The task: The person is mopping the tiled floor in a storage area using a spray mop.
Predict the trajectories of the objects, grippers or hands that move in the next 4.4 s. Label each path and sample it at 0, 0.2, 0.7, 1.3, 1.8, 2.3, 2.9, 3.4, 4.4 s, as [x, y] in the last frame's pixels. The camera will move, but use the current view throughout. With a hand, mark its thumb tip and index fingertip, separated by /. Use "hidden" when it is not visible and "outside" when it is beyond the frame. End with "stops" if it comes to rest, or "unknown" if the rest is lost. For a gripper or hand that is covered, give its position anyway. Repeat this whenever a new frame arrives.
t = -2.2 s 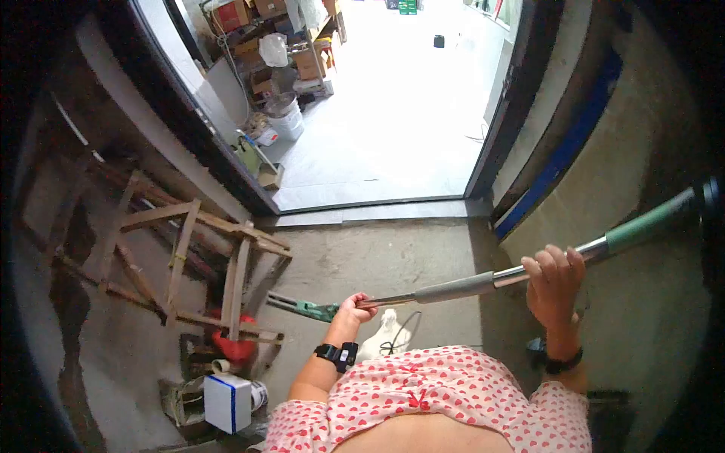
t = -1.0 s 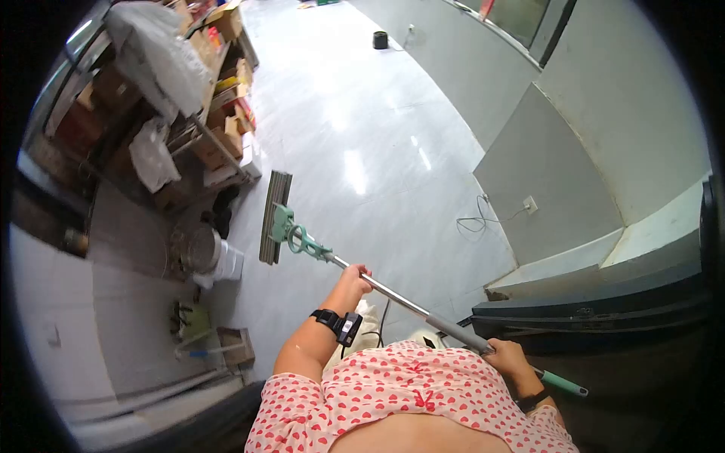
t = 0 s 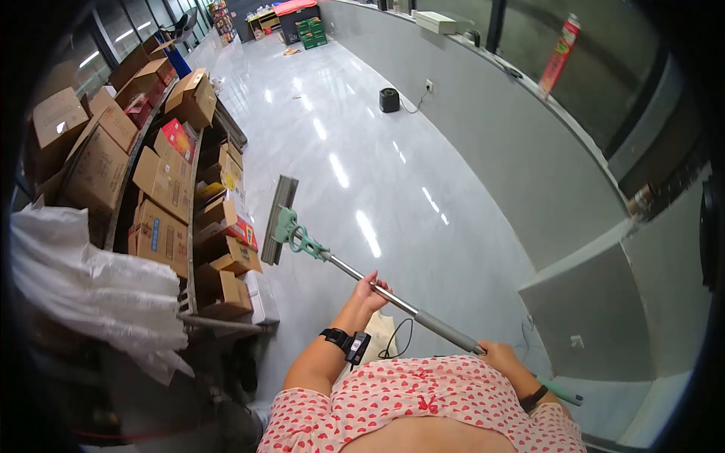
sponge mop with green and metal handle: [413, 313] [400, 259] [354, 142] [317, 65] [317, 36] [306, 27] [315, 18] [326, 12] [331, 22]
left hand: [375, 274]/[375, 281] [370, 233]/[368, 236] [333, 140]/[331, 141] [302, 97]/[303, 96] [307, 63]/[308, 62] [300, 55]/[300, 54] [307, 36]/[308, 36] [327, 22]/[328, 22] [332, 27]/[333, 28]
right hand: [481, 357]/[480, 351] [464, 292]/[467, 288] [401, 143]/[403, 144] [344, 25]/[341, 23] [344, 2]/outside outside outside outside [335, 15]/[337, 16]

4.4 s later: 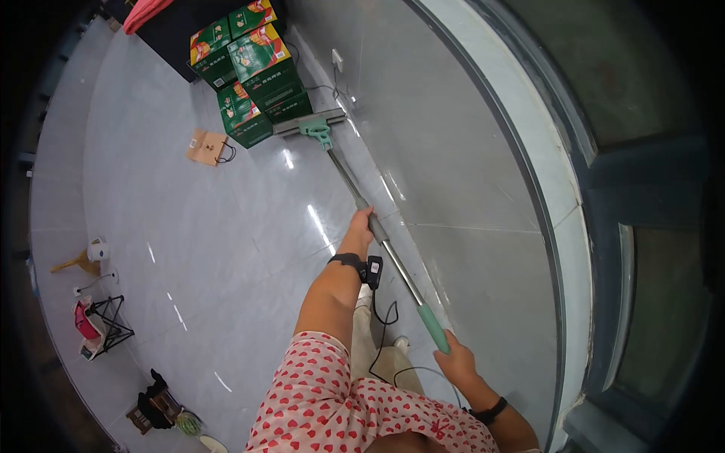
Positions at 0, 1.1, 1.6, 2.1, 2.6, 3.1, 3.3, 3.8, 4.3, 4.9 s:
sponge mop with green and metal handle: [375, 225] [434, 363] [421, 327] [354, 219] [376, 292] [444, 400] [444, 408] [415, 329] [428, 348] [462, 447]
left hand: [371, 205]/[371, 207] [448, 368]/[444, 370] [435, 332]/[432, 335] [366, 228]/[360, 228] [391, 297]/[390, 300] [462, 410]/[459, 413] [457, 419]/[454, 422] [421, 329]/[419, 331] [430, 338]/[428, 342] [470, 452]/outside
right hand: [439, 353]/[447, 332] outside/[485, 447] [473, 432]/[479, 416] [412, 348]/[415, 323] [445, 407]/[444, 387] outside outside [456, 423]/[462, 408] [460, 442]/[466, 424] outside

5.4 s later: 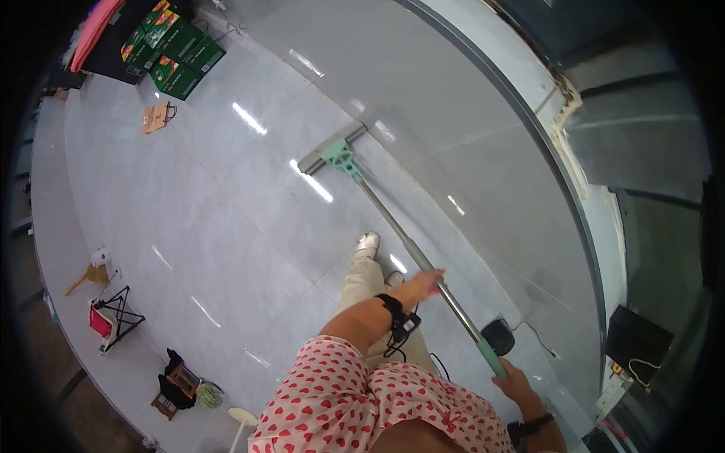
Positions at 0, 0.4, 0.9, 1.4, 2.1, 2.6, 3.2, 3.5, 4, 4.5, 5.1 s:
sponge mop with green and metal handle: [418, 256] [325, 156] [369, 204] [469, 348] [417, 262] [344, 175] [446, 328] [470, 373] [439, 330] [286, 198] [348, 305]
left hand: [443, 269]/[442, 273] [341, 164]/[340, 170] [382, 206]/[384, 214] [481, 357]/[479, 358] [435, 270]/[436, 273] [350, 179]/[347, 184] [452, 330]/[452, 334] [477, 381]/[476, 382] [455, 339]/[453, 342] [304, 195]/[290, 199] [375, 303]/[375, 305]
right hand: [496, 379]/[502, 359] [400, 273]/[404, 253] [451, 336]/[456, 313] [507, 444]/[512, 434] [486, 376]/[490, 366] [414, 296]/[421, 281] [486, 427]/[490, 419] outside [480, 432]/[485, 426] [347, 308]/[357, 303] [423, 409]/[431, 399]

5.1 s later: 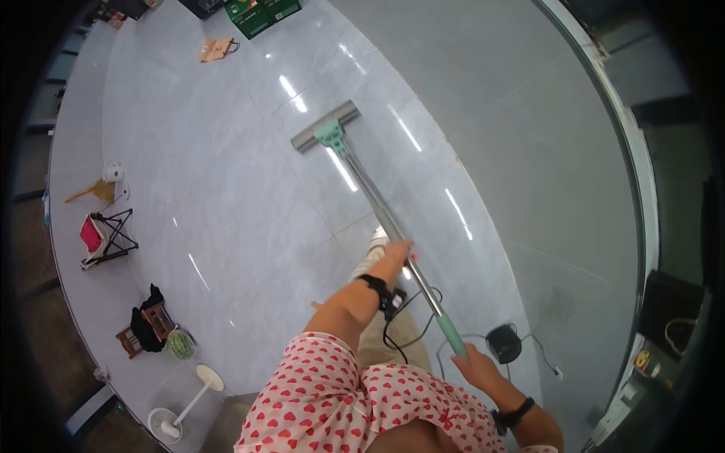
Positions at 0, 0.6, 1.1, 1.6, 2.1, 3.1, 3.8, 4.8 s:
sponge mop with green and metal handle: [389, 225] [441, 344] [350, 214] [274, 136] [368, 301] [314, 210] [284, 246] [322, 335]
left hand: [411, 242]/[409, 245] [463, 361]/[460, 366] [376, 231]/[378, 238] [301, 158]/[277, 154] [391, 315]/[392, 319] [341, 228]/[337, 225] [312, 256]/[298, 254] [348, 355]/[346, 357]
right hand: [459, 362]/[466, 352] [485, 452]/[492, 447] [413, 347]/[425, 344] [300, 230]/[316, 233] [407, 425]/[415, 417] [360, 326]/[375, 327] [324, 363]/[338, 358] [359, 434]/[371, 433]

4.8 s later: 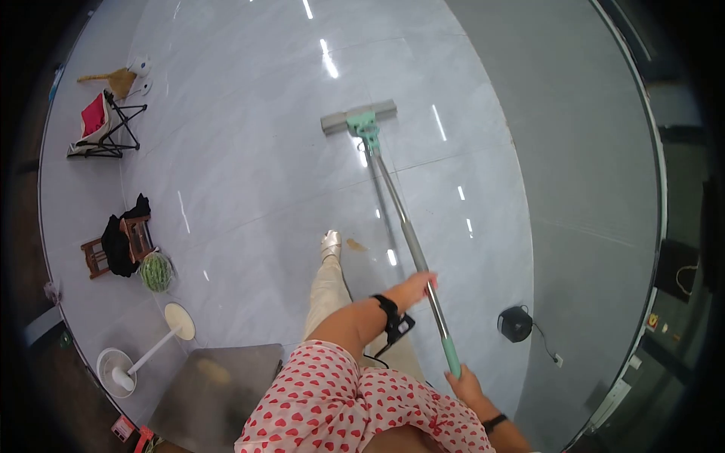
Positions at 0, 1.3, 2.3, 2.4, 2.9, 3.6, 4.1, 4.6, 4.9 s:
sponge mop with green and metal handle: [415, 247] [396, 349] [256, 189] [248, 198] [354, 325] [378, 342] [191, 303] [281, 337] [397, 362]
left hand: [435, 277]/[432, 280] [424, 374]/[419, 376] [289, 207]/[278, 208] [278, 214]/[260, 215] [385, 328]/[384, 329] [411, 350]/[410, 353] [238, 303]/[235, 302] [309, 329]/[309, 330] [437, 350]/[441, 353]
right hand: [447, 375]/[458, 373] [449, 445]/[457, 439] [309, 301]/[314, 293] [299, 306]/[307, 294] [427, 421]/[432, 408] [473, 413]/[475, 403] [259, 341]/[261, 330] [382, 390]/[380, 377] [501, 411]/[498, 398]

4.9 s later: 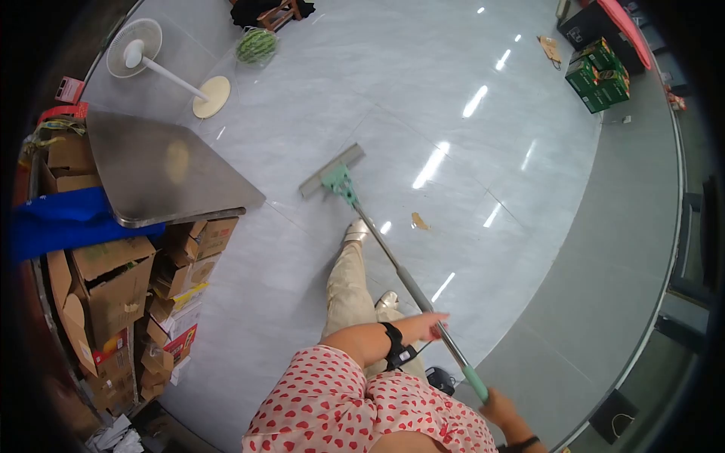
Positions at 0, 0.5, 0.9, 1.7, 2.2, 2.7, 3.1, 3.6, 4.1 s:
sponge mop with green and metal handle: [413, 289] [381, 255] [255, 123] [360, 268] [422, 358] [408, 189] [446, 220] [430, 397] [450, 341]
left hand: [447, 313]/[444, 320] [420, 278]/[418, 283] [301, 145]/[301, 150] [389, 279]/[382, 281] [441, 380]/[437, 382] [408, 204]/[408, 209] [441, 227]/[433, 231] [430, 414]/[424, 416] [441, 358]/[437, 359]
right hand: [482, 406]/[487, 389] [464, 368]/[470, 348] [315, 188]/[318, 164] [450, 390]/[451, 363] outside [441, 318]/[440, 311] [462, 355]/[461, 343] outside [424, 448]/[424, 443]

